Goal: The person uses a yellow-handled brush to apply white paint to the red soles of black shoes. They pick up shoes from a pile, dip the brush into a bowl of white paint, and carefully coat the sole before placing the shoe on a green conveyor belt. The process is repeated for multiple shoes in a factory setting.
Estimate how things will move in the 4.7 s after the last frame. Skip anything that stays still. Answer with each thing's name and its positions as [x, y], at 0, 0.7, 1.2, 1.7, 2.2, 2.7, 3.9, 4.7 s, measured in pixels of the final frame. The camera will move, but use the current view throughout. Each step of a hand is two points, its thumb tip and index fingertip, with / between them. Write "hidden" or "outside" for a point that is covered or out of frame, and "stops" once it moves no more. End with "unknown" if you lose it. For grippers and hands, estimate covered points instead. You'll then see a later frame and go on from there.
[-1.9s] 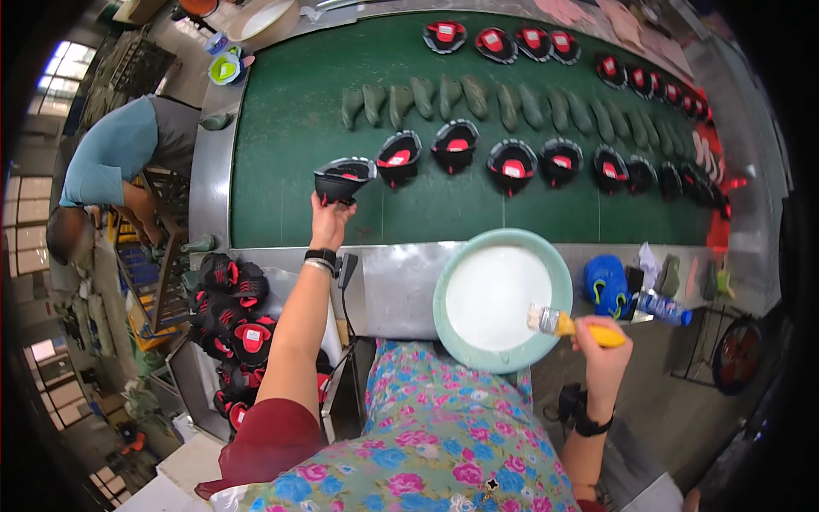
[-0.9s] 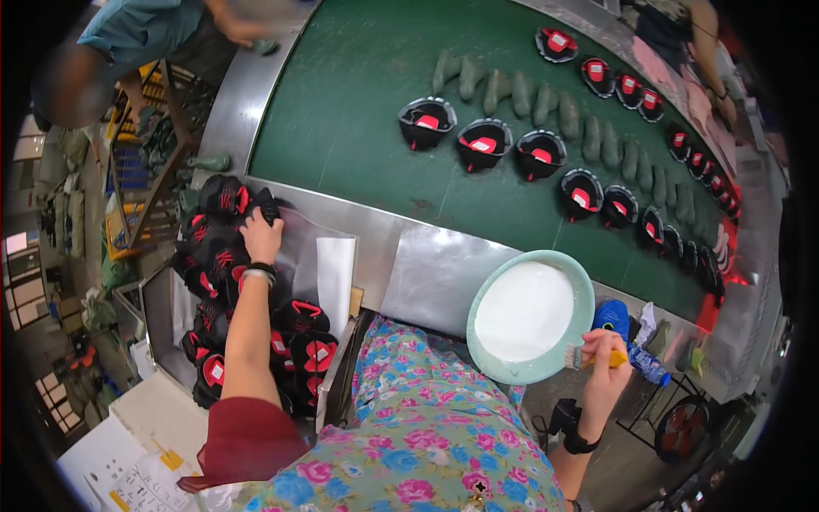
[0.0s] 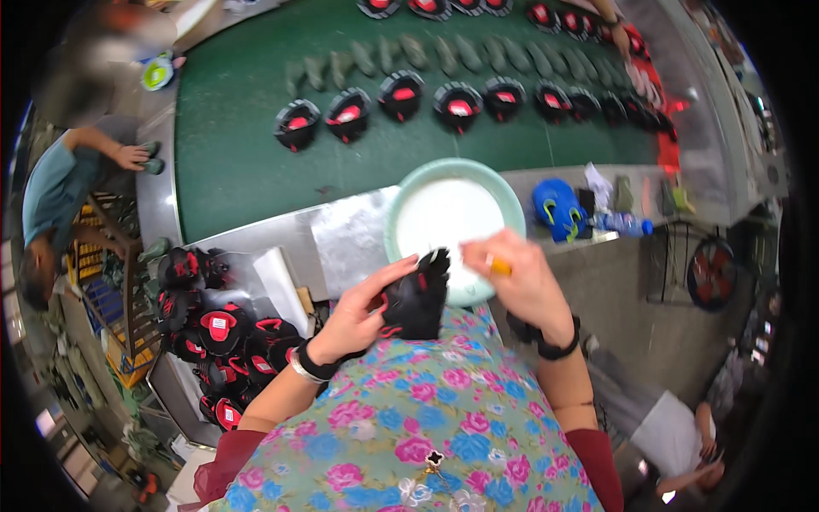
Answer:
yellow-handled brush: [493, 264] [493, 249] [501, 264] [526, 254] [511, 253] [507, 237] [418, 260] hidden
black and red shoe upper: [416, 297] [416, 276] [435, 261] [431, 247] [439, 273] [277, 148] [302, 142] [302, 142]
black and red shoe upper: hidden hidden hidden hidden hidden [208, 267] [336, 249] [358, 304]
left hand: [390, 309]/[414, 267] [396, 284]/[397, 254] [421, 263]/[419, 232] [405, 250]/[420, 233] [428, 260]/[433, 271] [283, 170]/[265, 161] [391, 274]/[379, 263] [371, 290]/[367, 249]
right hand: [467, 267]/[470, 257] [490, 255]/[493, 242] [497, 262]/[501, 259] [524, 251]/[527, 249] [508, 253]/[512, 251] [513, 230]/[516, 232] [375, 262]/[383, 260] [388, 236]/[394, 238]

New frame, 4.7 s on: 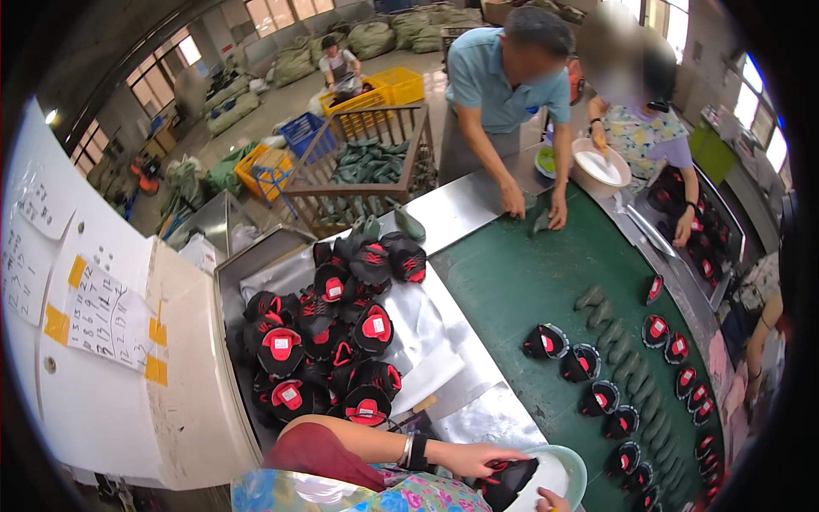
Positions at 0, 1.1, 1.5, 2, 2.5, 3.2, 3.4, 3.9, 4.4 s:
yellow-handled brush: hidden outside outside outside outside outside [559, 501] [562, 486] hidden
black and red shoe upper: [508, 481] [503, 494] [524, 508] [543, 502] outside [551, 317] [559, 330] stops
left hand: [499, 476]/[531, 459] [501, 479]/[509, 476] [514, 494]/[531, 484] [528, 485]/[542, 483] [515, 492]/[515, 506] [534, 331]/[529, 314] [537, 361]/[522, 356] [579, 356]/[559, 367] [367, 293]/[383, 265]
right hand: [546, 469]/[542, 471] outside outside outside outside [568, 509]/outside [564, 498]/[561, 503] [564, 470]/[566, 472] [549, 410]/[554, 411]

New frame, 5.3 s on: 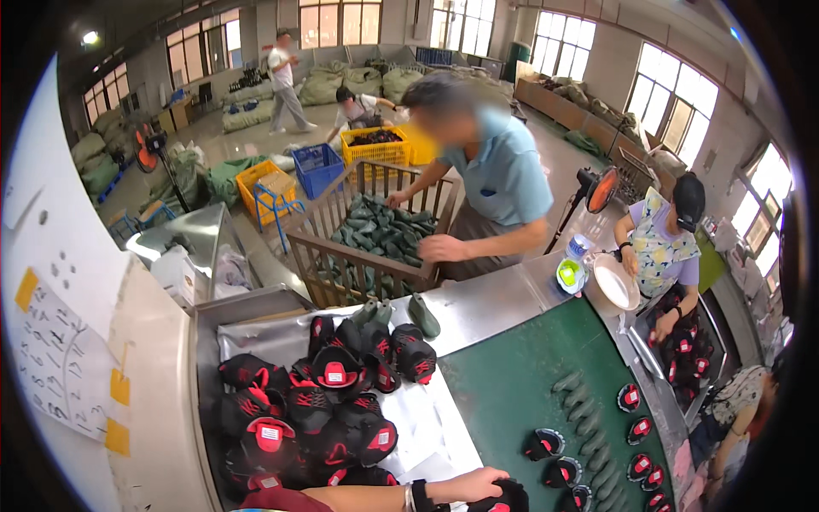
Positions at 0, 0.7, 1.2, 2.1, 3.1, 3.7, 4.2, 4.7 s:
black and red shoe upper: [499, 498] outside outside outside outside [539, 433] [557, 448] [557, 448]
black and red shoe upper: [377, 353] [377, 353] [377, 353] [377, 353] [377, 353] [377, 353] [389, 349] outside
left hand: [499, 495]/[513, 482] outside outside outside outside [517, 441]/[517, 421] [414, 363]/[413, 336] outside

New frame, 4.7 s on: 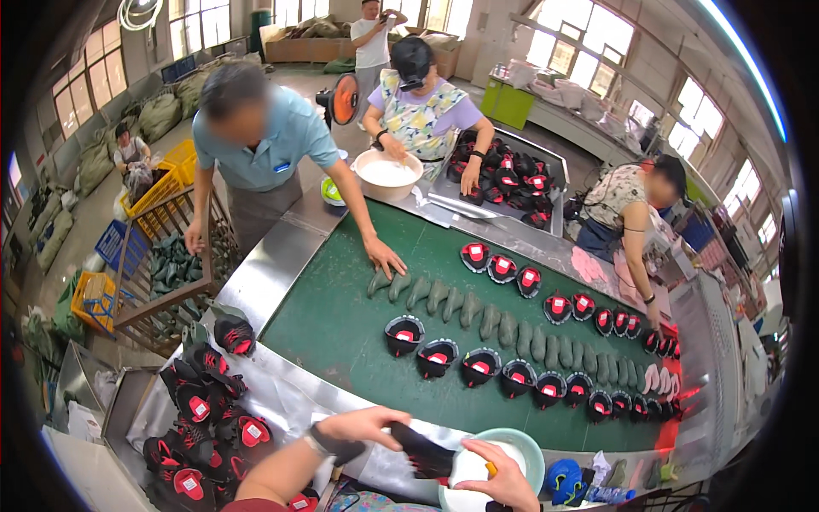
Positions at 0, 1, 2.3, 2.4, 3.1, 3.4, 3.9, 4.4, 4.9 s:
yellow-handled brush: [491, 471] [532, 492] [532, 506] [533, 505] [529, 505] [535, 494] [546, 476] [496, 458] [486, 499]
black and red shoe upper: [424, 451] outside [504, 485] [503, 485] [472, 477] [393, 349] [413, 333] stops
black and red shoe upper: [234, 335] [234, 335] [234, 335] [234, 335] [234, 335] [234, 335] [247, 319] [355, 365] [486, 478]
left hand: [398, 448]/[404, 436] outside [472, 480]/[487, 464] [471, 478]/[487, 465] [443, 467]/[454, 469] [384, 367]/[376, 348] [270, 337]/[243, 313] [349, 388]/[352, 381] [436, 487]/[478, 460]
right hand: [460, 484]/[467, 458] [532, 486]/[531, 492] [535, 502]/[532, 506] [536, 500]/[534, 504] [533, 501]/[532, 505] [540, 490]/[540, 495] [534, 456]/[527, 467] [480, 452]/[482, 444] [462, 510]/[470, 485]

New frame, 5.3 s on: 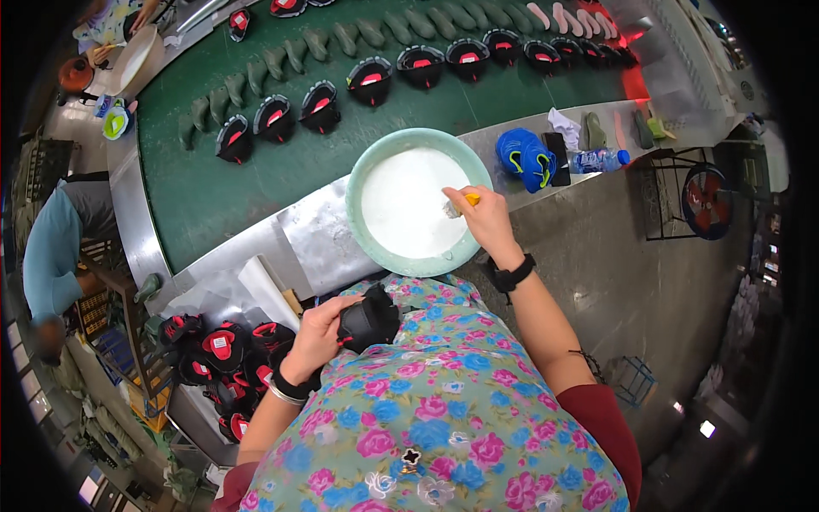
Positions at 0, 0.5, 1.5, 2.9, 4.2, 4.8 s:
yellow-handled brush: [462, 204] [447, 212] [467, 202] [404, 173] [449, 190] [453, 207]
black and red shoe upper: [369, 320] [387, 247] [397, 223] [228, 143] stops
black and red shoe upper: hidden hidden hidden [189, 363] [348, 292] [382, 248]
left hand: [349, 318]/[362, 299] [364, 260]/[362, 230] [371, 222]/[394, 229] [190, 331]/[194, 355] [340, 299]/[317, 252] [355, 278]/[351, 242]
right hand: [449, 198]/[455, 201] [442, 221]/[443, 205] [464, 206]/[465, 198] [385, 151]/[392, 168] [419, 189]/[423, 186] [450, 212]/[453, 203]

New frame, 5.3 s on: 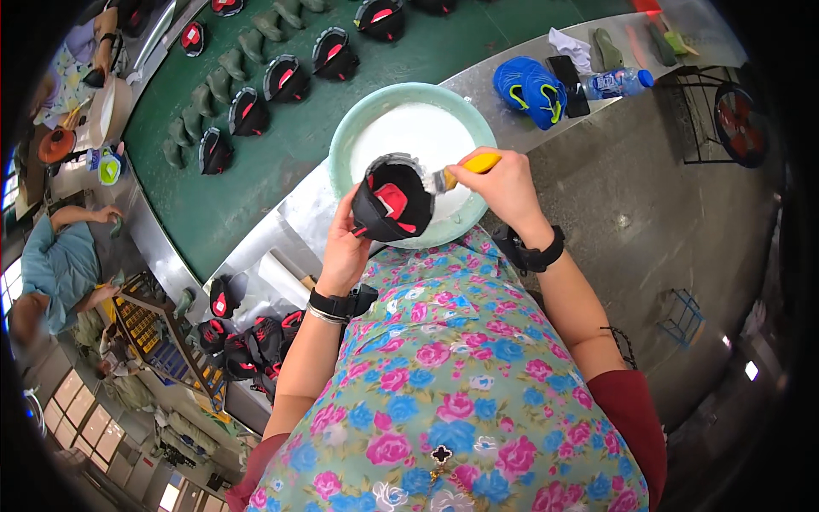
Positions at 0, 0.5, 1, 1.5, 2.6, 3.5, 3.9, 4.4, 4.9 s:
yellow-handled brush: [461, 172] [467, 166] [417, 153] [401, 163] [280, 224] [441, 170] [422, 195] [447, 203] [396, 203]
black and red shoe upper: [393, 200] [383, 180] [386, 219] [211, 195] [213, 175] stops
black and red shoe upper: [225, 294] [225, 294] [225, 294] [225, 294] [279, 198] [369, 257] [392, 230] [381, 192] [379, 221]
left hand: [376, 218]/[362, 180] [358, 200]/[360, 171] [354, 202]/[389, 205] [220, 211]/[206, 213] [290, 237]/[243, 225] [341, 276]/[330, 245] [364, 240]/[361, 212] [364, 220]/[348, 185] [346, 219]/[370, 223]
right hand: [453, 169]/[464, 167] [459, 163]/[475, 164] [404, 160]/[412, 149] [399, 155]/[408, 160] [271, 247]/[262, 225] [435, 172]/[441, 167] [422, 200]/[418, 183] [436, 197]/[449, 201] [396, 200]/[400, 189]

